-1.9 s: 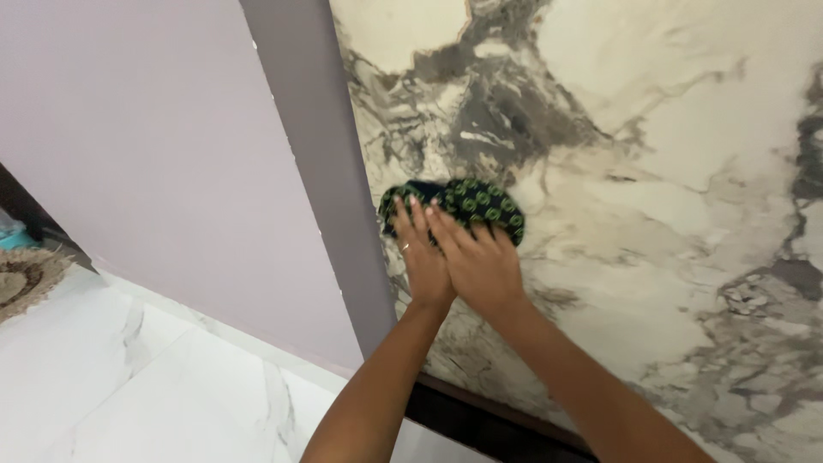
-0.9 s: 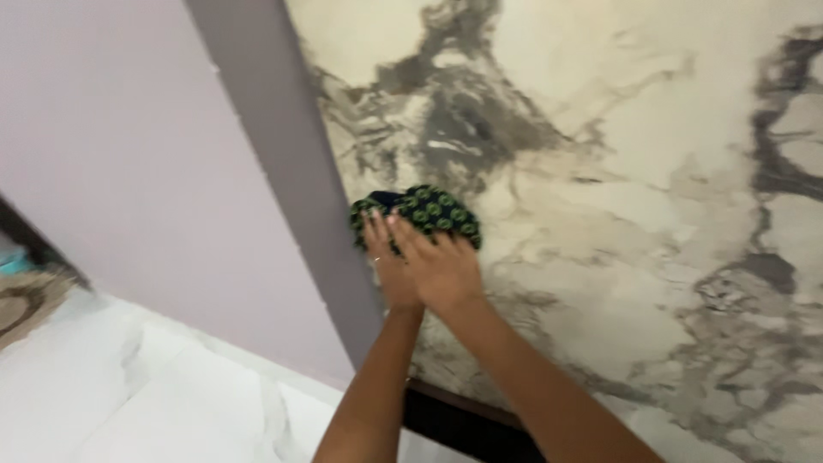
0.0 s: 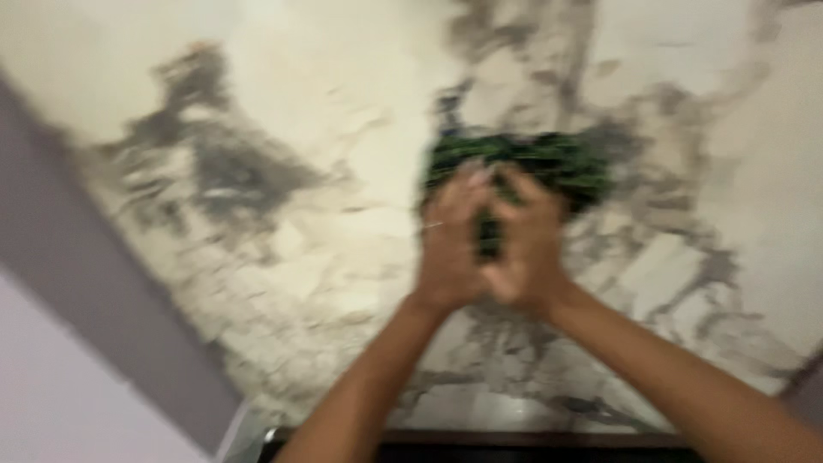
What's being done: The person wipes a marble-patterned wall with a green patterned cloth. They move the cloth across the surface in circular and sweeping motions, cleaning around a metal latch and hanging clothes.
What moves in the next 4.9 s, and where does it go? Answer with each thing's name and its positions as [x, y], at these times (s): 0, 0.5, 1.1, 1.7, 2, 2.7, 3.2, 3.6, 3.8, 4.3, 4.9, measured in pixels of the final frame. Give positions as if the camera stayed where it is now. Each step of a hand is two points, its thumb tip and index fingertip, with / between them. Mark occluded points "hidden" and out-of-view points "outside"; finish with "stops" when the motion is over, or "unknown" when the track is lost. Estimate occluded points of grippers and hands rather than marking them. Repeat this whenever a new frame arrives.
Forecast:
green patterned cloth: [514, 174] [646, 202] [446, 208] [525, 229] [557, 260] [275, 254] [224, 274] [456, 227] [567, 224] [552, 234] [393, 264]
left hand: [510, 251]/[483, 185] [611, 268]/[644, 198] [438, 277]/[411, 221] [500, 301]/[497, 238] [521, 286]/[546, 255] [277, 299]/[246, 267] [247, 322]/[188, 281] [452, 291]/[431, 236] [550, 299]/[553, 232] [533, 310]/[525, 242] [409, 325]/[369, 278]
right hand: [480, 258]/[490, 189] [612, 256]/[648, 212] [416, 274]/[414, 230] [481, 289]/[504, 241] [519, 298]/[544, 264] [264, 301]/[243, 277] [232, 331]/[206, 299] [453, 288]/[438, 248] [548, 281]/[553, 242] [516, 300]/[528, 251] [391, 328]/[378, 283]

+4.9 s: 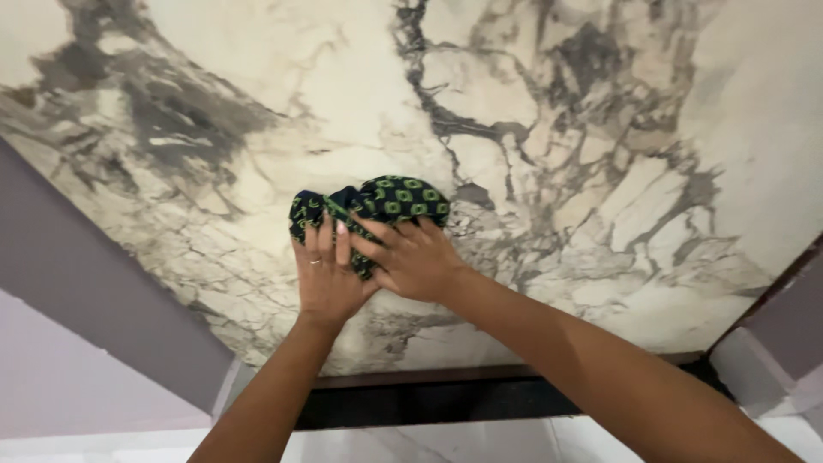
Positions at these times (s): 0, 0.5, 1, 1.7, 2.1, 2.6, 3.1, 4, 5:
green patterned cloth: [368, 212] [608, 185] [593, 219] [506, 233] [676, 232] [571, 232] [317, 247] [655, 207] [422, 247]
left hand: [389, 272]/[345, 227] [593, 258]/[596, 197] [571, 280]/[575, 233] [504, 290]/[491, 248] [644, 280]/[672, 247] [538, 274]/[555, 246] [318, 300]/[295, 264] [605, 259]/[642, 222] [408, 308]/[408, 265]
right hand: [370, 276]/[353, 232] [587, 258]/[594, 208] [563, 288]/[558, 266] [513, 287]/[497, 258] [678, 281]/[670, 253] [556, 288]/[555, 255] [326, 297]/[302, 272] [645, 265]/[639, 224] [439, 297]/[414, 272]

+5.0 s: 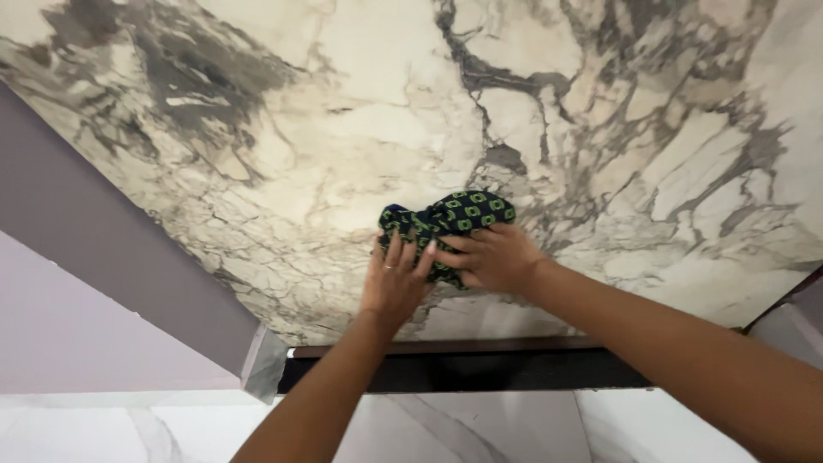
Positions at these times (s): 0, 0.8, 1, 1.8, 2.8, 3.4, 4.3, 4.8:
green patterned cloth: [445, 225] [672, 225] [589, 226] [529, 227] [487, 217] [645, 212] [469, 238] [550, 241]
left hand: [432, 287]/[432, 243] [618, 275]/[662, 247] [545, 279]/[574, 249] [509, 290]/[521, 248] [459, 281]/[476, 235] [587, 277]/[628, 234] [433, 281]/[460, 257] [515, 280]/[542, 263]
right hand: [464, 275]/[437, 250] [677, 286]/[661, 249] [593, 281]/[569, 250] [552, 274]/[523, 254] [507, 266]/[478, 240] [653, 256]/[628, 233] [493, 278]/[464, 264] [583, 275]/[545, 265]

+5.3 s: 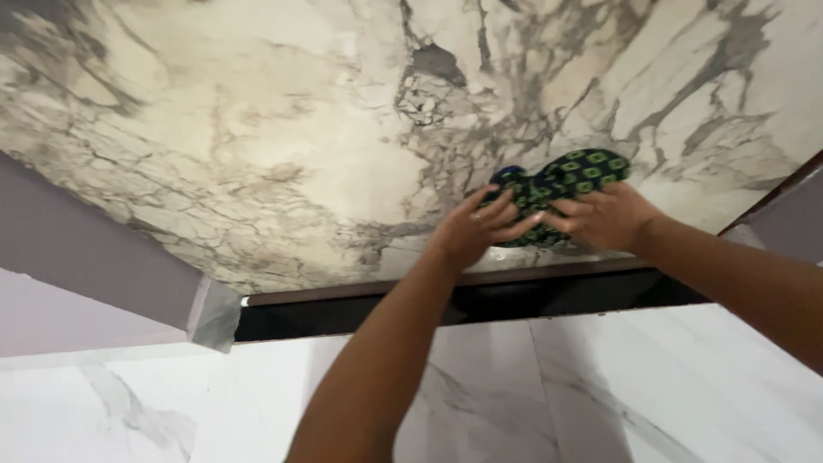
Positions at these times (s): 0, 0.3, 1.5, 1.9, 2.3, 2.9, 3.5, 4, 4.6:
green patterned cloth: [556, 190] [444, 207] [539, 194] [525, 207] [660, 204] [610, 216] [468, 258] [435, 24] outside
left hand: [496, 229]/[538, 213] [401, 249]/[435, 230] [482, 223]/[517, 198] [436, 195]/[471, 162] [425, 226]/[465, 171] [413, 227]/[463, 172] [402, 198]/[466, 173] [303, 178]/[274, 110] [230, 173]/[122, 98]
right hand: [575, 225]/[545, 216] [475, 243]/[439, 235] [541, 202]/[539, 195] [540, 215]/[504, 205] [654, 207]/[685, 190] [610, 230]/[642, 208] [461, 262]/[493, 245] [421, 47]/[399, 42] outside

